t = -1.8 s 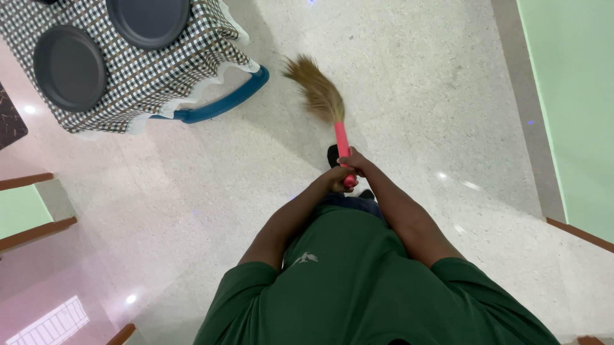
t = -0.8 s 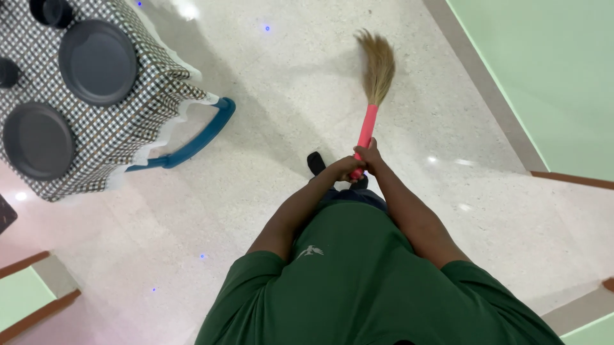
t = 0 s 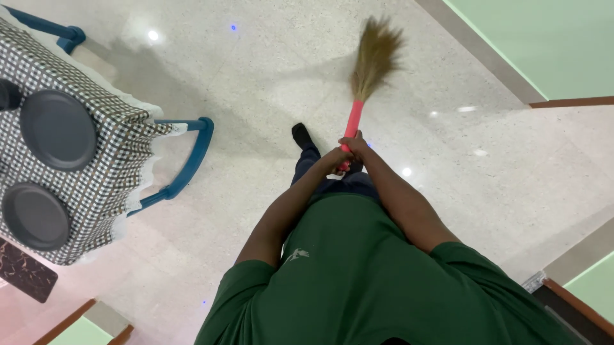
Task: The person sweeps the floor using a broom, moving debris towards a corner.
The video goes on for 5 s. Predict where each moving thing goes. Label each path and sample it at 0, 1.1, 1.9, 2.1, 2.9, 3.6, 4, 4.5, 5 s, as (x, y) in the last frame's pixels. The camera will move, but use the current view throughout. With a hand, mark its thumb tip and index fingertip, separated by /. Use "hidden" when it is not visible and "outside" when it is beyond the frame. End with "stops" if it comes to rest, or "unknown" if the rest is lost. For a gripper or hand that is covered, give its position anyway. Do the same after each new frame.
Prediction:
grass broom with pink handle: (359, 101) (313, 38) (336, 5) outside (338, 2) (315, 53) (265, 48) (252, 32) outside
left hand: (355, 156)/(353, 158) (315, 116)/(311, 111) (329, 80)/(328, 81) (334, 68)/(333, 71) (311, 63)/(308, 68) (273, 101)/(274, 104) (240, 92)/(238, 96) (215, 80)/(214, 85) (195, 42)/(198, 46)
right hand: (337, 138)/(349, 131) (303, 95)/(317, 86) (315, 61)/(340, 50) (324, 47)/(353, 37) (301, 41)/(319, 41) (275, 78)/(291, 81) (231, 72)/(249, 74) (217, 62)/(234, 67) (192, 27)/(212, 23)

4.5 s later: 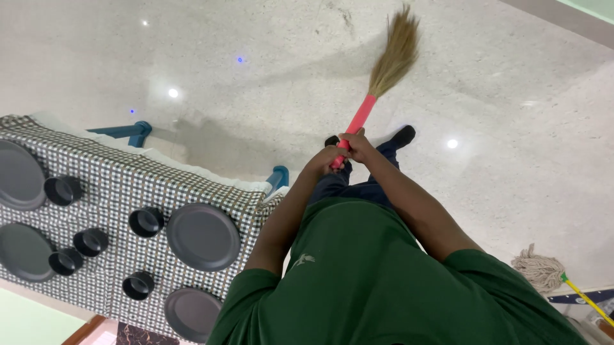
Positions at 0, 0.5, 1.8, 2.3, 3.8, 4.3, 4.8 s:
grass broom with pink handle: (371, 96) (319, 59) (368, 39) outside outside outside outside
left hand: (347, 153)/(345, 158) (322, 125)/(323, 127) (442, 48)/(446, 49) (422, 31)/(422, 35) (301, 42)/(306, 53) (312, 46)/(313, 49) outside
right hand: (339, 133)/(351, 131) (309, 109)/(320, 96) (406, 61)/(400, 55) (392, 28)/(393, 18) (285, 36)/(297, 28) (284, 42)/(287, 9) outside

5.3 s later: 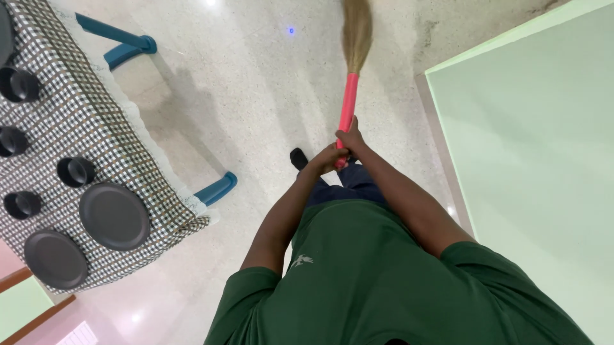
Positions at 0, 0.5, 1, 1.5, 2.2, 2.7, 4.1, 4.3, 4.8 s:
grass broom with pink handle: (353, 75) (394, 81) (299, 69) (310, 40) (256, 18) outside outside outside outside
left hand: (349, 150)/(350, 149) (361, 136)/(359, 140) (337, 133)/(337, 129) (311, 106)/(313, 109) (284, 65)/(288, 69) (268, 6)/(270, 9) outside outside outside
right hand: (337, 131)/(353, 113) (355, 119)/(374, 112) (311, 124)/(319, 98) (295, 93)/(311, 83) (259, 62)/(271, 51) outside outside outside outside

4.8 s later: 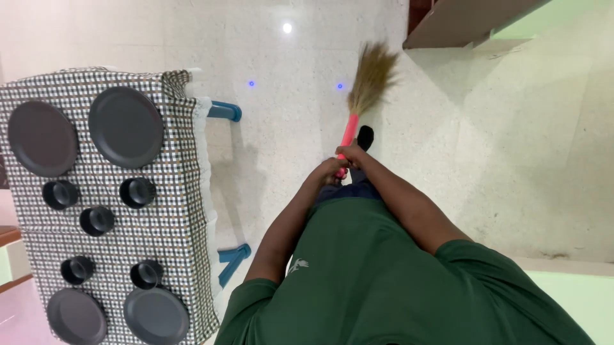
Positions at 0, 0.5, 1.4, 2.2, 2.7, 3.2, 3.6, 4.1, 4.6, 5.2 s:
grass broom with pink handle: (355, 114) (387, 73) (326, 61) (333, 25) outside outside outside outside outside outside
left hand: (350, 161)/(348, 167) (364, 128)/(364, 134) (359, 92)/(360, 96) (318, 61)/(316, 66) (319, 38)/(318, 41) outside/(316, 4) outside outside outside outside
right hand: (333, 149)/(352, 135) (353, 114)/(376, 107) (333, 92)/(337, 85) (303, 53)/(327, 53) (306, 19)/(331, 7) outside outside outside outside outside

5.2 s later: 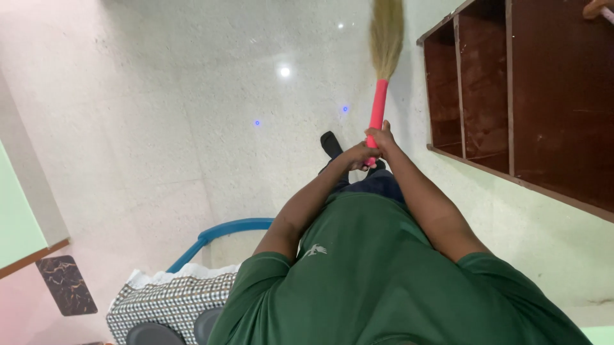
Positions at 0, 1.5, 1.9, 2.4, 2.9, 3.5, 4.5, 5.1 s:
grass broom with pink handle: (383, 80) outside outside outside outside outside outside outside
left hand: (380, 153)/(378, 151) (399, 67)/(395, 69) (393, 47)/(393, 54) (417, 19)/(413, 23) outside outside outside outside
right hand: (366, 130)/(380, 119) (382, 45)/(400, 35) (381, 35)/(394, 40) outside outside outside outside outside

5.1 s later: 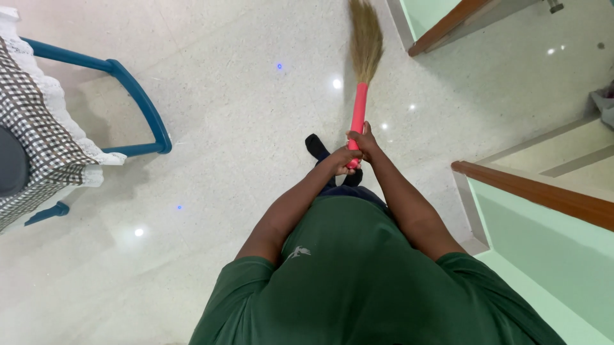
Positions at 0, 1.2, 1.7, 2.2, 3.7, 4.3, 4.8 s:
grass broom with pink handle: (363, 84) (284, 89) (280, 24) outside outside outside outside
left hand: (362, 155)/(360, 152) (320, 113)/(320, 116) (319, 83)/(320, 86) (342, 40)/(342, 45) outside/(270, 5) outside outside
right hand: (348, 133)/(358, 122) (293, 117)/(301, 104) (294, 79)/(304, 56) (319, 28)/(327, 21) outside outside outside

